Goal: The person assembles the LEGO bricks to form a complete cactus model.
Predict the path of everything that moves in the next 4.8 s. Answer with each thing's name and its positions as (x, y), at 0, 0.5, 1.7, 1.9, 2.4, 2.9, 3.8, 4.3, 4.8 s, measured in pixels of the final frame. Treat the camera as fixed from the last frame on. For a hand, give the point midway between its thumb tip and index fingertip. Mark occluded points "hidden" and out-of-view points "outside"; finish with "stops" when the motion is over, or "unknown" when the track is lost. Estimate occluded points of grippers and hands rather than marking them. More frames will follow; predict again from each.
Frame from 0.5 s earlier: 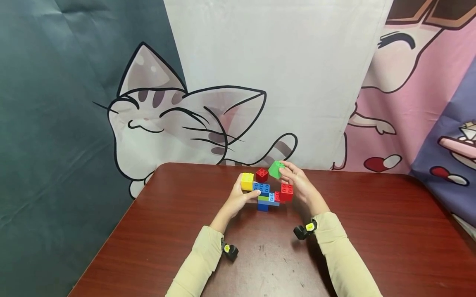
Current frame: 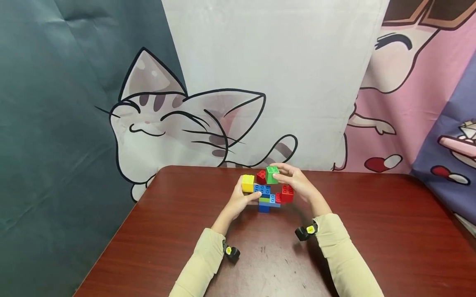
green LEGO brick: (272, 175) (270, 180) (268, 182) (267, 181) (265, 183) stops
right hand: (272, 171) (269, 176) (268, 179) (268, 181) (265, 182) stops

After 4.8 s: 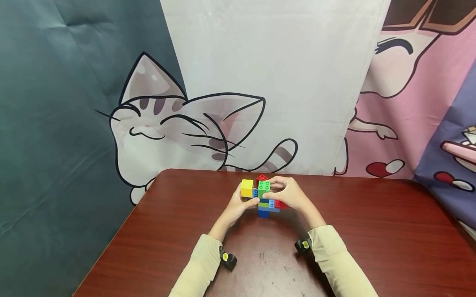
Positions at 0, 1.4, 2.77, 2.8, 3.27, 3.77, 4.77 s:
right hand: (264, 190) (265, 191) (266, 186) (267, 186) (275, 178) (280, 173) unknown

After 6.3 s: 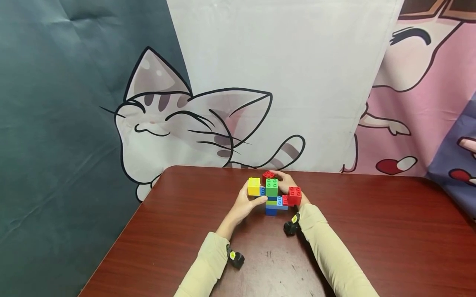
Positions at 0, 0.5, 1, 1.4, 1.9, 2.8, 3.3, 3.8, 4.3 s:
red LEGO brick: (268, 176) (268, 176) (271, 175) (275, 176) (282, 179) (287, 174) (284, 168) (280, 166) (276, 171)
right hand: (270, 177) (272, 178) (275, 177) (275, 177) (284, 177) (287, 170) (283, 164) (279, 163) (272, 168)

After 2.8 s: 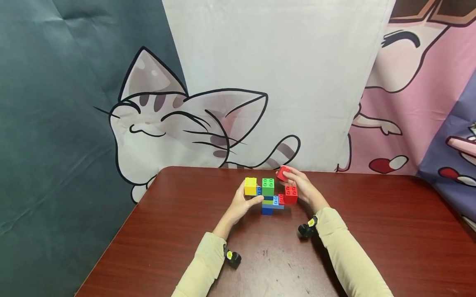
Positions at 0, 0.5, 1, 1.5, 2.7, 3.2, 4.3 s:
red LEGO brick: (283, 173) (279, 167) (276, 166) (272, 170) (268, 175) stops
right hand: (282, 170) (279, 164) (275, 163) (268, 168) (264, 175) (265, 177) (266, 183)

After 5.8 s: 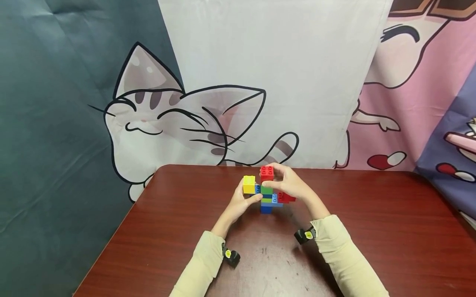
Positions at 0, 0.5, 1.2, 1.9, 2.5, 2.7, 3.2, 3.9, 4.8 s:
green LEGO brick: (266, 190) (267, 188) (271, 179) (273, 176) (277, 175) (276, 176) (271, 170) (268, 169) (269, 174)
red LEGO brick: (267, 174) (267, 172) (274, 162) (278, 160) (282, 161) (282, 160) (273, 156) (269, 155) (270, 163)
multicolored LEGO cactus model: (266, 199) (267, 198) (268, 191) (269, 190) (272, 190) (272, 191) (269, 186) (267, 185) (268, 189)
left hand: (257, 187) (257, 185) (261, 189) (265, 193) stops
right hand: (261, 178) (262, 176) (268, 166) (274, 160) (277, 157) (278, 157) (282, 157) (286, 170) (288, 180)

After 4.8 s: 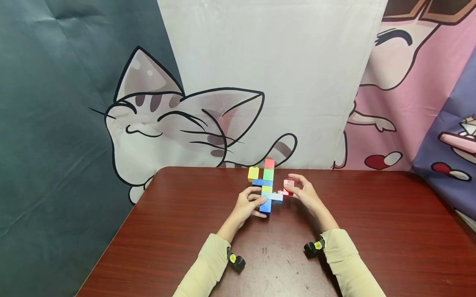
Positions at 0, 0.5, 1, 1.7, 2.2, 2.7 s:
red LEGO brick: (269, 163) (269, 168) (270, 169) (271, 173) (271, 175) hidden
left hand: (264, 195) (266, 198) (268, 199) (269, 202) (269, 204) unknown

